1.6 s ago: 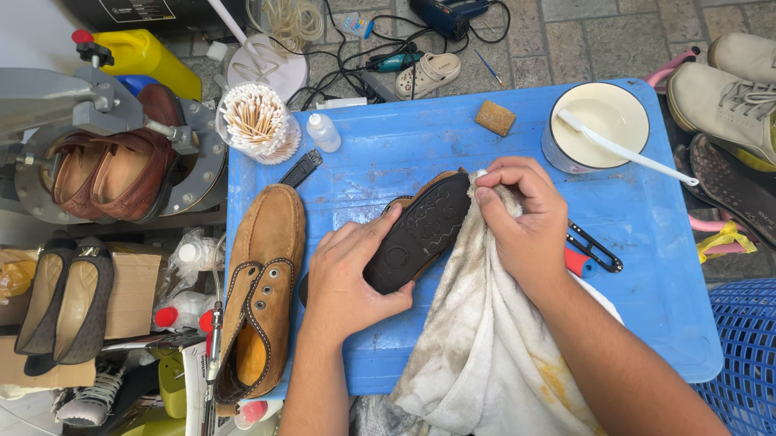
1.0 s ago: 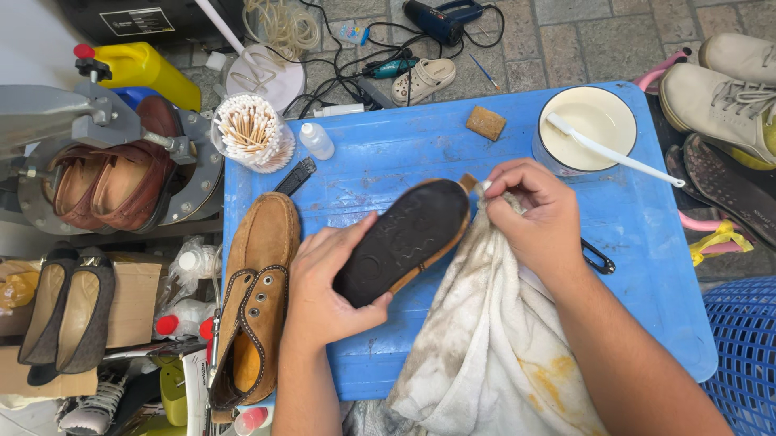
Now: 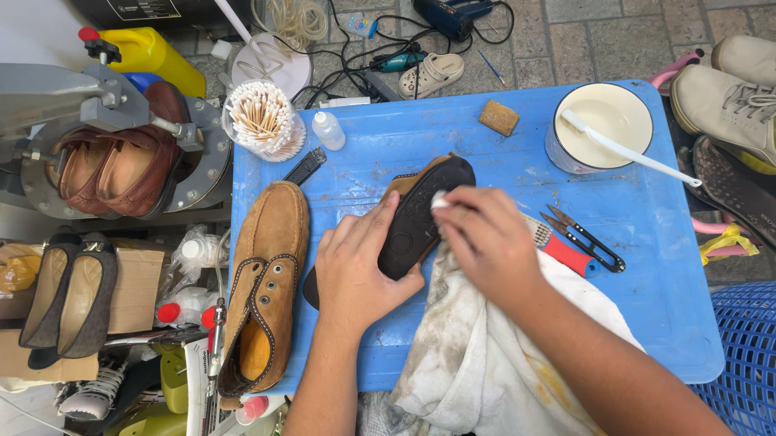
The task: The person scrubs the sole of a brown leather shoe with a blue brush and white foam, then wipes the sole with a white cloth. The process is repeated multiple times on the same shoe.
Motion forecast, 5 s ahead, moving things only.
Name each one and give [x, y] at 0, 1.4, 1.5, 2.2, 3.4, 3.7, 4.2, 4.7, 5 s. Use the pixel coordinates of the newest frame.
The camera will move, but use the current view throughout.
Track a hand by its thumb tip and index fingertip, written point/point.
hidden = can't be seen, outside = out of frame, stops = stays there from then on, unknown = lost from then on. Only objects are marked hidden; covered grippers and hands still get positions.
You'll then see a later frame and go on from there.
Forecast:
brown suede shoe with black sole: [410, 220] [415, 218] [415, 217] [403, 204] [425, 216] [446, 215] [447, 220] [443, 217] [396, 235]
left hand: [414, 268]/[393, 191] [422, 272]/[399, 196] [423, 271]/[401, 196] [403, 256]/[368, 180] [437, 237]/[424, 217] [475, 245]/[445, 163] [470, 264]/[451, 178] [462, 244]/[434, 172] [424, 252]/[373, 203]
right hand: [441, 224]/[444, 210] [425, 241]/[430, 233] [433, 245]/[438, 240] [451, 294]/[456, 271] [492, 196]/[467, 161] [492, 204]/[473, 170] [505, 189]/[474, 175] [491, 200]/[466, 163] [509, 211]/[514, 176]

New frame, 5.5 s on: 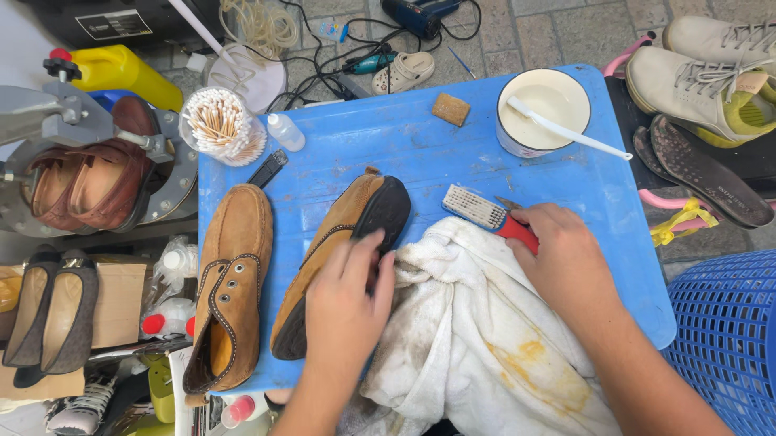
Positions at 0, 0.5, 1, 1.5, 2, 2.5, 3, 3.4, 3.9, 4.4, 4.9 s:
brown suede shoe with black sole: [339, 248] [334, 269] [334, 269] [334, 269] [334, 269] [334, 269] [334, 269] [334, 269] [334, 269] [334, 269] [353, 237]
stained white cloth: [479, 333] [489, 339] [481, 355] [474, 352] [499, 342] [504, 346] [487, 357] [484, 360] [479, 343] [521, 360] [485, 354]
blue brush with red handle: [489, 216] [499, 201] [520, 244] [473, 256] [454, 324] [436, 277] [460, 277] [456, 279] [564, 236] [577, 199] [573, 185]
left hand: [391, 260]/[379, 238] [407, 275]/[388, 269] [396, 272]/[402, 279] [416, 299]/[413, 236] [402, 264]/[405, 235] [398, 251]/[420, 251] [397, 243]/[418, 241] [412, 248]/[418, 251] [358, 247]/[390, 226] [466, 333]/[460, 290] [382, 267]/[337, 215]
right hand: [510, 245]/[516, 217] [519, 240]/[524, 223] [528, 283]/[535, 269] [496, 301]/[497, 274] [449, 325]/[442, 319] [447, 327]/[444, 314] [487, 300]/[478, 289] [482, 310]/[469, 296] [579, 266]/[579, 238] [602, 228]/[592, 192] [561, 235]/[562, 196]

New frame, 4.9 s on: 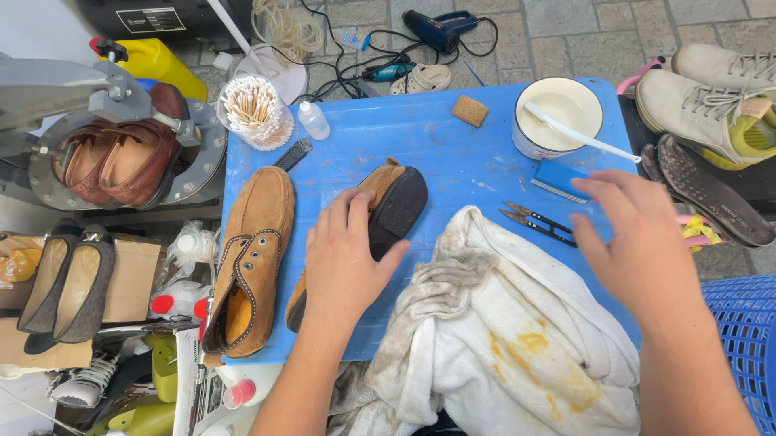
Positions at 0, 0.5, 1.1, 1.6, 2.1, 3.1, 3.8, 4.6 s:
brown suede shoe with black sole: [378, 218] [380, 210] [415, 188] [424, 187] [423, 193] [416, 179] [405, 173] [403, 180]
stained white cloth: [497, 333] [492, 333] [493, 261] stops
blue brush with red handle: [565, 183] [565, 183] [565, 183] [565, 183] [565, 183] [565, 183] [591, 170] [611, 155]
left hand: [405, 247]/[368, 194] [399, 239]/[361, 184] [417, 234]/[406, 181] [417, 235]/[400, 195] [410, 241]/[396, 177] [406, 220]/[396, 149] [382, 179]/[374, 181] [409, 224]/[396, 167]
right hand: [574, 225]/[576, 188] [457, 325]/[463, 317] [436, 221]/[453, 147] [461, 239]/[483, 150] [471, 229]/[466, 151] [458, 194]/[457, 149] [617, 211]/[623, 187] [630, 201]/[629, 163]

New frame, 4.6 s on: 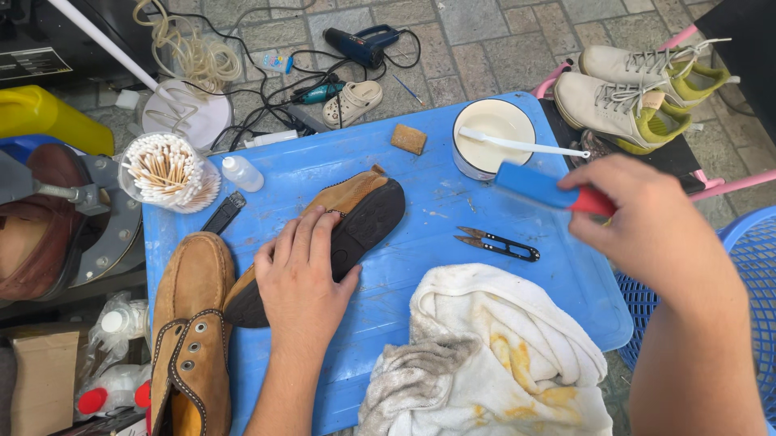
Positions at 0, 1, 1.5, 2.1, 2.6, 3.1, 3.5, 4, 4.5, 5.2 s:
blue brush with red handle: [552, 191] [517, 130] [509, 143] [382, 240] [385, 221] [402, 198] [376, 234] [401, 209] [397, 211] [384, 216]
left hand: [356, 269]/[332, 213] [359, 272]/[323, 211] stops
right hand: [573, 224]/[567, 185] [536, 157]/[535, 117] [504, 178]/[524, 133] [395, 266]/[395, 228] [395, 250]/[399, 212] [406, 224]/[417, 188] [387, 264]/[391, 227] [403, 236]/[415, 200] [401, 237]/[412, 203] [390, 244]/[399, 206]

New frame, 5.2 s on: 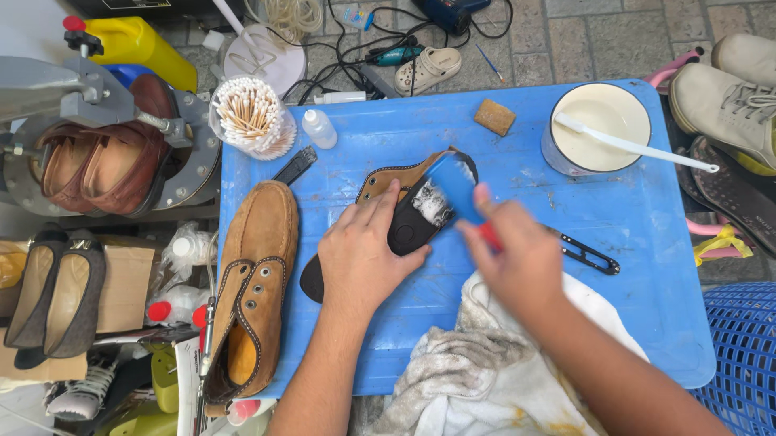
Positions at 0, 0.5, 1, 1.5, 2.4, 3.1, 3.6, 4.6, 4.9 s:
brown suede shoe with black sole: [403, 216] [404, 213] [404, 213] [403, 212] [399, 208] [397, 206] [399, 200] [398, 207] [406, 210]
blue brush with red handle: [463, 197] [474, 194] [441, 214] [485, 182] [450, 186] [476, 189] [451, 209] [447, 199] [452, 189]
left hand: [425, 254]/[393, 180] [429, 256]/[393, 183] [431, 254]/[396, 183] [429, 254]/[396, 183] [419, 237]/[386, 178] [417, 234]/[383, 174] [418, 236]/[387, 174] [418, 236]/[387, 175] [425, 241]/[395, 175]
right hand: [459, 227]/[476, 189] [472, 222]/[487, 186] [451, 247]/[459, 210] [480, 209]/[498, 172] [447, 219]/[466, 182] [470, 220]/[488, 179] [469, 233]/[464, 205] [451, 230]/[460, 189] [459, 220]/[466, 180]

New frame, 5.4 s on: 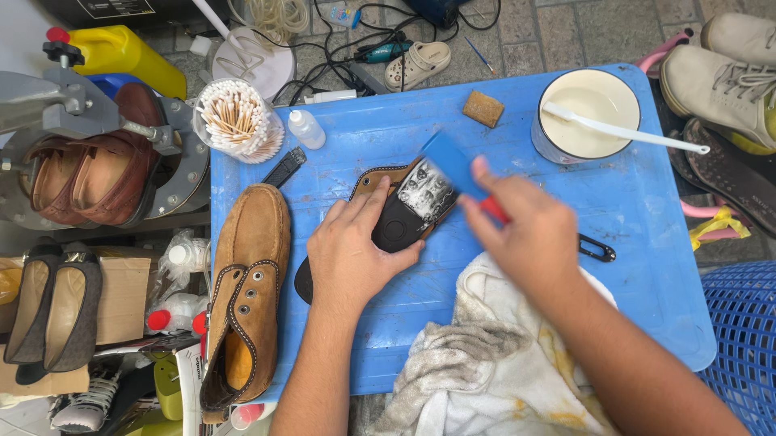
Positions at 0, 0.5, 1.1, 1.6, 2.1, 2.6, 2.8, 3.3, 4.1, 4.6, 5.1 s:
blue brush with red handle: [462, 173] [424, 207] [472, 168] [478, 165] [476, 163] [477, 165] [471, 172] [475, 167] [499, 183] [488, 203] [498, 183]
left hand: [418, 251]/[385, 177] [419, 252]/[385, 178] [417, 254]/[387, 180] [414, 251]/[388, 182] [414, 246]/[388, 181] [410, 247]/[386, 183] [411, 248]/[386, 183] [411, 254]/[391, 184] [418, 264]/[402, 189] stops
right hand: [463, 199]/[476, 165] [436, 241]/[439, 203] [489, 192]/[489, 168] [500, 184]/[491, 171] [489, 184]/[487, 170] [485, 193]/[488, 173] [479, 203]/[481, 182] [497, 190]/[491, 169] [514, 205]/[516, 183] [492, 230]/[497, 193] [498, 211]/[511, 172]

